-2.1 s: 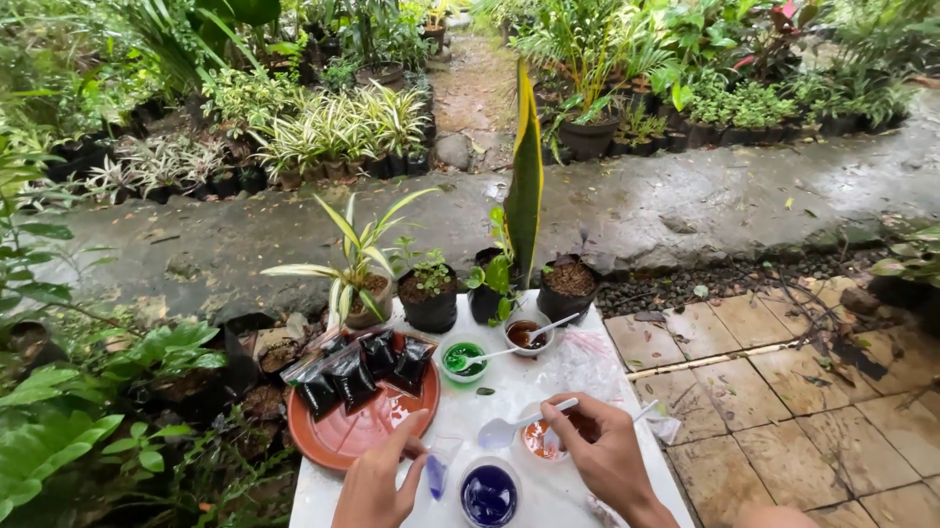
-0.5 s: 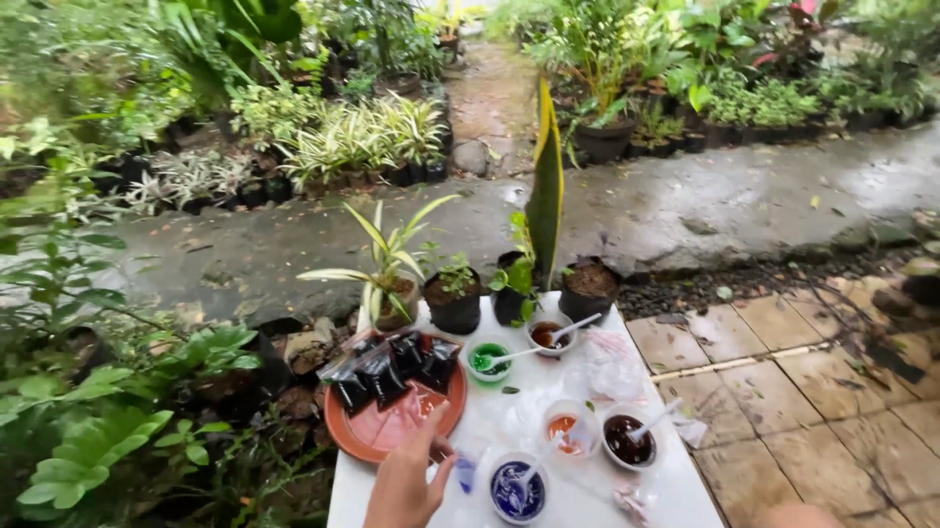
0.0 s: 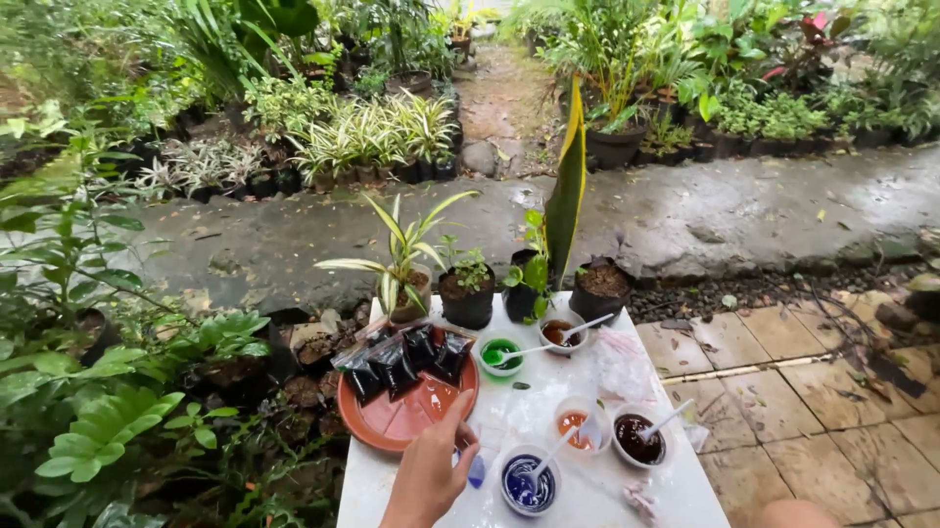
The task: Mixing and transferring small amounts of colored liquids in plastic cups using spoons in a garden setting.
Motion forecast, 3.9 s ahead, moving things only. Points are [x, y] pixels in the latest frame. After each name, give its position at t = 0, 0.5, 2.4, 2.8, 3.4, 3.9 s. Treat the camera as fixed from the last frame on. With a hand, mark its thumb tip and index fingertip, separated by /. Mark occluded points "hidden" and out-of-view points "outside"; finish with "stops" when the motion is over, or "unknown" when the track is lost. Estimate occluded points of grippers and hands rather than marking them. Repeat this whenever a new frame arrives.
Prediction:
left hand: [475, 450]/[473, 390] [469, 447]/[465, 389] [462, 449]/[457, 394] [465, 453]/[466, 399] stops

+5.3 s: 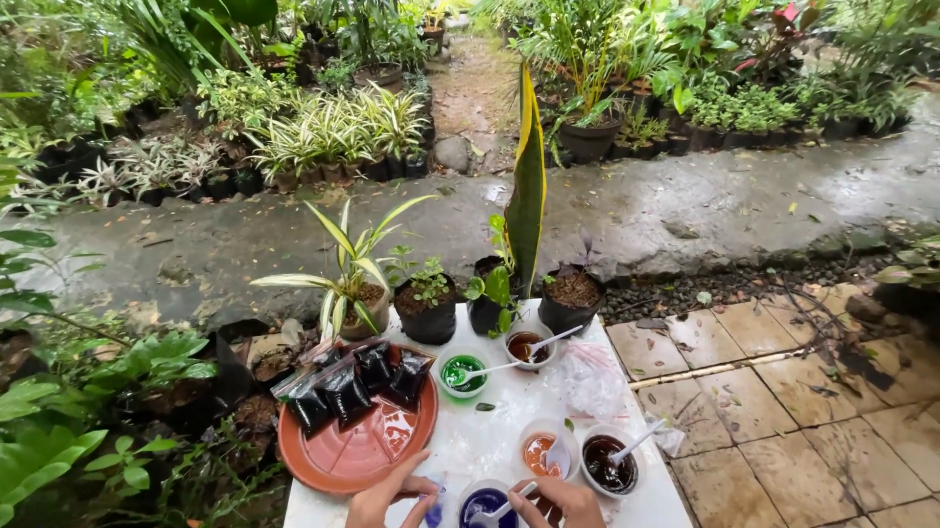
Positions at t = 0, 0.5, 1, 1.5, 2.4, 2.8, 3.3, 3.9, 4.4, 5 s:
white plastic spoon: [502, 509] [509, 495] [507, 493] [508, 493] [513, 494] [518, 494] [531, 485] [498, 488] [477, 510] [467, 513]
small clear zip bag with blue liquid: [435, 506] [432, 501] [432, 506] [438, 514] [439, 517] [435, 521] stops
left hand: [436, 495]/[427, 447] [421, 510]/[407, 447] [422, 504]/[429, 460] [426, 521]/[430, 465] [427, 508]/[437, 445] [428, 509]/[431, 443] [434, 519]/[425, 452] [437, 521]/[430, 454] [433, 516]/[425, 451] [436, 514]/[435, 493]
right hand: [509, 495]/[510, 498] [520, 479]/[526, 486] [518, 475]/[530, 498] [521, 473]/[522, 484] [524, 477]/[528, 490] [530, 477]/[536, 494] [556, 463]/[550, 467] [525, 481]/[517, 477] [502, 518]/[493, 504] [496, 519]/[486, 504]

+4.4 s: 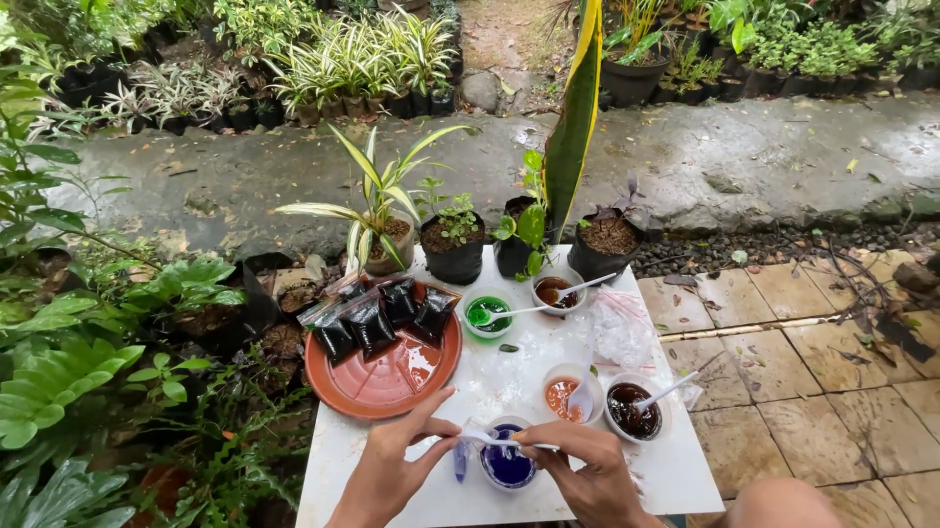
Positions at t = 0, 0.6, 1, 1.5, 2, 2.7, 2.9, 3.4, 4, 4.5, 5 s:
white plastic spoon: [501, 441] [491, 443] [505, 430] [512, 418] [512, 421] [504, 440] [499, 445] [497, 444] [503, 434] [519, 434] [560, 422]
left hand: [456, 444]/[450, 383] [458, 443]/[457, 424] [458, 434]/[460, 426] [461, 431]/[464, 425] [458, 432]/[459, 426] [458, 435]/[458, 430] [460, 435]/[459, 430] [456, 439]/[463, 424] [449, 441]/[449, 436] [440, 442]/[443, 436] [454, 440]/[457, 426]
right hand: [526, 451]/[517, 437] [519, 451]/[511, 436] [526, 437]/[521, 424] [534, 415]/[530, 412] [542, 410]/[536, 412] [518, 446]/[513, 431] [511, 457]/[501, 441] [507, 448]/[499, 436] [522, 438]/[517, 428] [545, 425]/[541, 422] [591, 415]/[585, 415]

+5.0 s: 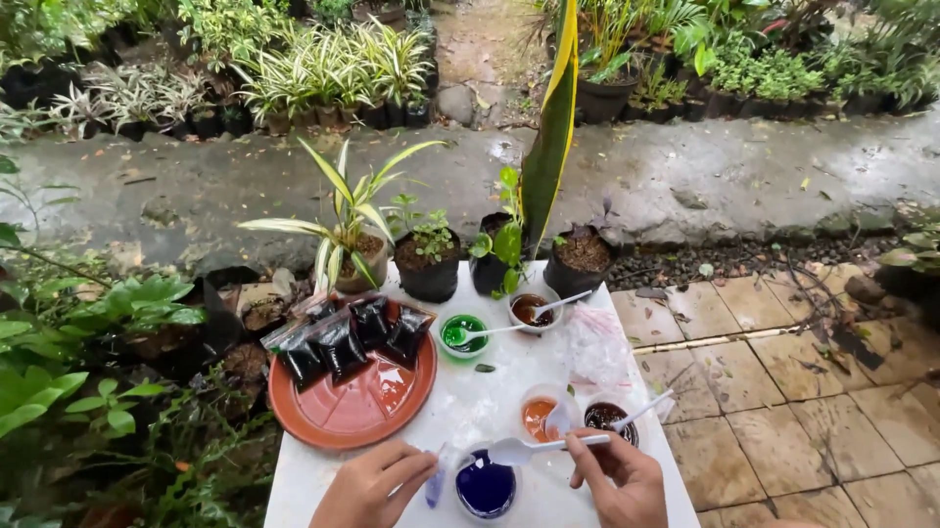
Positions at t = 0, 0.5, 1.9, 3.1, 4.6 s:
white plastic spoon: [540, 447] [521, 457] [483, 474] [477, 459] [516, 453]
small clear zip bag with blue liquid: [436, 478] [434, 470] [440, 490] [439, 466] [440, 460]
left hand: [431, 470]/[434, 455] [425, 471]/[435, 452] [446, 482]/[452, 424] [435, 464]/[441, 430] [429, 466]/[432, 432]
right hand: [572, 439]/[566, 439] [538, 446]/[534, 449] [499, 483]/[488, 466] [494, 478]/[488, 455] [535, 438]/[533, 439]

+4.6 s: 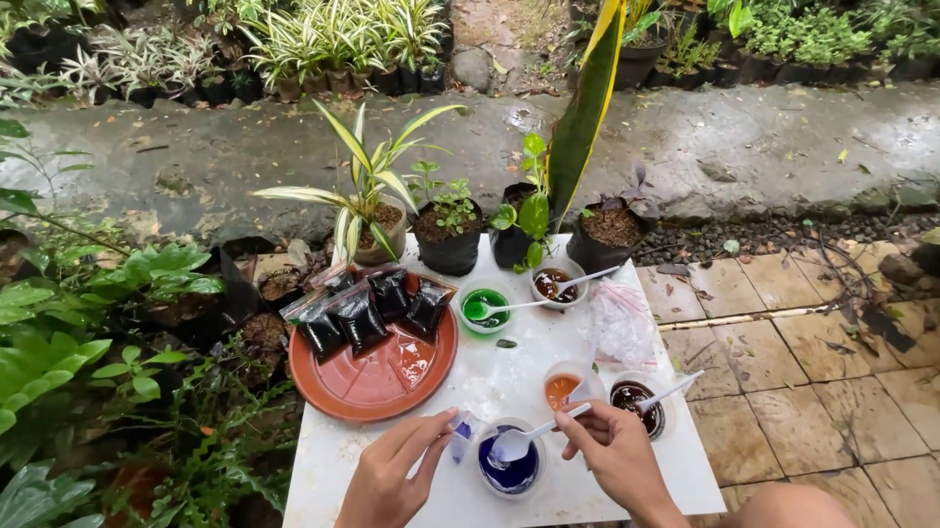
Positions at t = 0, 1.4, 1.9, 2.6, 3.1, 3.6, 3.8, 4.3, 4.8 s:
white plastic spoon: [536, 431] [511, 437] [509, 441] [545, 424] [540, 433] [554, 419] [558, 409] [533, 422] [571, 405]
small clear zip bag with blue liquid: [461, 437] [455, 458] stops
left hand: [450, 443]/[453, 410] [462, 446]/[466, 405] [456, 448]/[466, 426] [451, 449]/[461, 436] [451, 448]/[456, 421] [454, 450]/[452, 408] stops
right hand: [557, 417]/[554, 418] [532, 440]/[525, 434] [536, 445]/[529, 435] [576, 407]/[568, 409] [557, 418]/[553, 424] [586, 400]/[580, 404] [592, 393]/[585, 397] [569, 429]/[560, 415] [607, 398]/[600, 400]

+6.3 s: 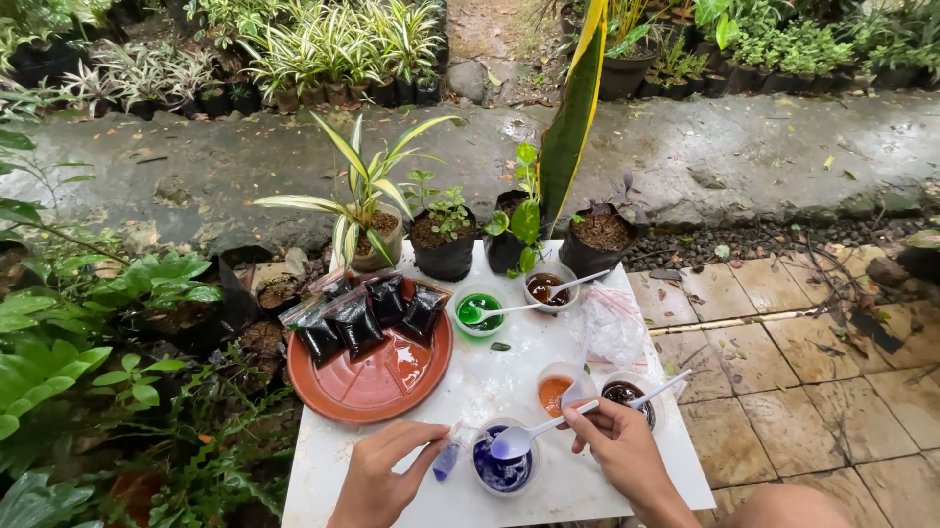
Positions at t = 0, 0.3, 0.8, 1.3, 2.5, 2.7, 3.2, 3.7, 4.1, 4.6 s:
white plastic spoon: [538, 430] [542, 421] [542, 407] [498, 441] [490, 444] [505, 433] [542, 415] [530, 432] [534, 431] [546, 414]
right hand: [565, 410]/[557, 414] [572, 403]/[564, 407] [576, 397]/[570, 396] [525, 443]/[520, 434] [520, 455]/[514, 441] [535, 439]/[529, 429] [571, 400]/[563, 403] [551, 417]/[547, 419] [556, 413]/[551, 416] [579, 396]/[572, 399]

